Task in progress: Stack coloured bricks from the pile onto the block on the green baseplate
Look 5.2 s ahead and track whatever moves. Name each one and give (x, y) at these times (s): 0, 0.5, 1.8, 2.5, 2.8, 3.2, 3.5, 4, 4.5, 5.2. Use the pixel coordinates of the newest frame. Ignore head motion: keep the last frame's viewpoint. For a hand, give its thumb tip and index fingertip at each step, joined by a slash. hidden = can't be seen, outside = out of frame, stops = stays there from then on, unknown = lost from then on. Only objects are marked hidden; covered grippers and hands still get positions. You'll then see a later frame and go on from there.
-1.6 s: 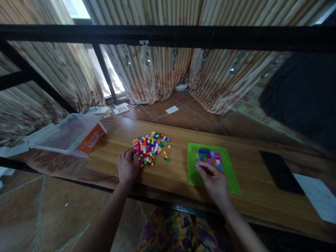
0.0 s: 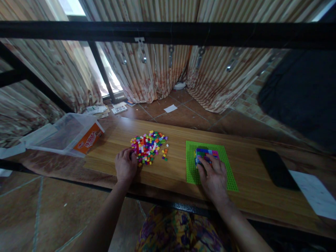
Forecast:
pile of coloured bricks: (149, 146) (149, 146) (149, 145) (144, 142) (150, 150) (151, 152) stops
left hand: (134, 154)/(135, 151) (134, 153)/(134, 152) (143, 149)/(135, 144) (147, 151)/(143, 143) (130, 143)/(128, 139) (140, 138)/(143, 136) (139, 141)/(141, 138) (137, 140)/(138, 138) (136, 139)/(137, 138) (159, 180)/(157, 171)
right hand: (199, 166)/(198, 158) (200, 163)/(198, 159) (160, 135)/(160, 130) (163, 140)/(157, 139) (162, 127)/(159, 128) (149, 129)/(144, 131) (152, 130)/(148, 132) (148, 139)/(146, 138) (146, 140)/(146, 141) (180, 193)/(176, 187)

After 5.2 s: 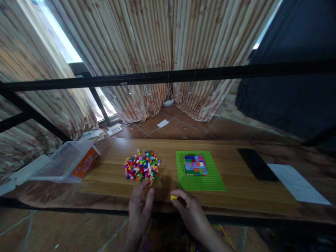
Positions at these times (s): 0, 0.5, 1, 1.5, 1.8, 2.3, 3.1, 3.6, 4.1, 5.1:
small yellow brick: (172, 197) (197, 223) (201, 215) (190, 204) (178, 207) (147, 199) (138, 190) (139, 189) stops
small yellow brick: (175, 197) (199, 222) (203, 215) (191, 204) (180, 208) (159, 174) (145, 185) (145, 186) (193, 178) (197, 164)
left hand: (151, 191)/(149, 182) (201, 226)/(196, 222) (206, 216)/(201, 214) (196, 207)/(194, 207) (182, 208)/(180, 207) (149, 200)/(147, 196) (137, 192)/(139, 189) (139, 192)/(141, 187) stops
right hand: (173, 201)/(169, 195) (199, 229)/(194, 219) (205, 219)/(198, 211) (192, 205)/(190, 203) (181, 204)/(179, 203) (161, 176)/(156, 172) (146, 187)/(144, 188) (146, 186)/(144, 185) (193, 180)/(194, 177) (199, 165)/(195, 167)

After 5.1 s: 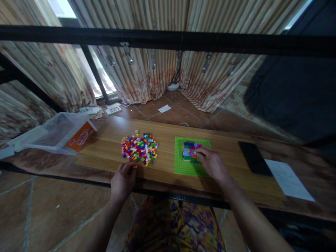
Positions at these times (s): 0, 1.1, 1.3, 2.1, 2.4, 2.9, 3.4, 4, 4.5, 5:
small yellow brick: (135, 167) (135, 167) (135, 167) (135, 166) (149, 167) (193, 161) (193, 154) stops
left hand: (135, 168)/(136, 164) (134, 169)/(135, 165) (135, 168)/(136, 165) (134, 168)/(135, 167) (148, 169)/(150, 167) (191, 163)/(194, 161) (187, 155)/(190, 154) (191, 150)/(190, 153) (190, 150)/(189, 154) (156, 164)/(157, 166)
right hand: (197, 152)/(193, 154) (194, 154)/(191, 154) (198, 155)/(192, 152) (199, 158)/(190, 153) (201, 165)/(196, 158) (197, 163)/(193, 160) (196, 154)/(194, 155) (197, 152)/(195, 153) (196, 152)/(194, 155) (200, 163)/(198, 164)

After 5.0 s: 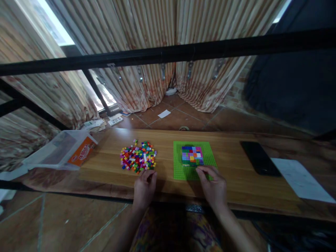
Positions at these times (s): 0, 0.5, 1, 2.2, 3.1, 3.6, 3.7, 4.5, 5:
small lime green brick: hidden hidden hidden (174, 177) (200, 162) (190, 158) (189, 160) (190, 170) (204, 162)
small lime green brick: hidden hidden hidden hidden (179, 164) (179, 162) (180, 163) (187, 172) (180, 169)
left hand: (155, 173)/(156, 175) (141, 179)/(143, 176) (134, 176)/(135, 173) (138, 167)/(137, 165) (182, 164)/(183, 161) (182, 164)/(184, 160) (184, 166)/(186, 160) (188, 175)/(191, 169) (183, 171)/(184, 166)
right hand: (199, 170)/(198, 170) (157, 176)/(154, 178) (142, 173)/(141, 172) (178, 176)/(175, 171) (203, 163)/(201, 163) (192, 156)/(190, 156) (191, 158)/(190, 158) (190, 171)/(188, 169) (207, 163)/(204, 163)

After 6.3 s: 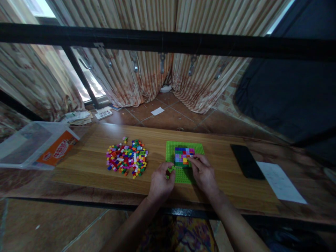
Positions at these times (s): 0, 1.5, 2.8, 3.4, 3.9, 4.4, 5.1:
green baseplate with brick block: (186, 160) (186, 160) (182, 162) (179, 164) stops
left hand: (173, 171)/(174, 166) (173, 176)/(175, 169) (168, 180)/(174, 173) (146, 180)/(150, 172) (109, 174)/(112, 168) (117, 172)/(117, 166) (122, 176)/(125, 166)
right hand: (193, 163)/(186, 159) (190, 161)/(189, 161) (196, 178)/(196, 170) (191, 181)/(190, 174) stops

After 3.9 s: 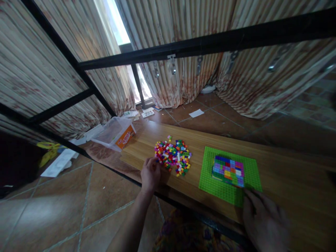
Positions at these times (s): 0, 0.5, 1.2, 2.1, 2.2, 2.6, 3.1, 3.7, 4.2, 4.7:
joined orange and yellow bricks: hidden hidden hidden (163, 149) (169, 151) (217, 186) (227, 198) (234, 201) (245, 212) (243, 207)
left hand: (157, 164)/(159, 160) (163, 165)/(163, 159) (167, 169)/(170, 161) (167, 151)/(166, 146) (172, 156)/(171, 150) (218, 191)/(215, 181) (230, 201)/(228, 195) (232, 207)/(237, 202) (244, 220)/(248, 209) (240, 211)/(242, 200)
right hand: (245, 201)/(245, 192) (245, 201)/(244, 191) (246, 201)/(245, 192) (245, 199)/(243, 190) (248, 200)/(247, 191) (224, 197)/(223, 184) (230, 201)/(223, 193) (234, 208)/(232, 198) (242, 218)/(239, 208) (243, 216)/(243, 202)

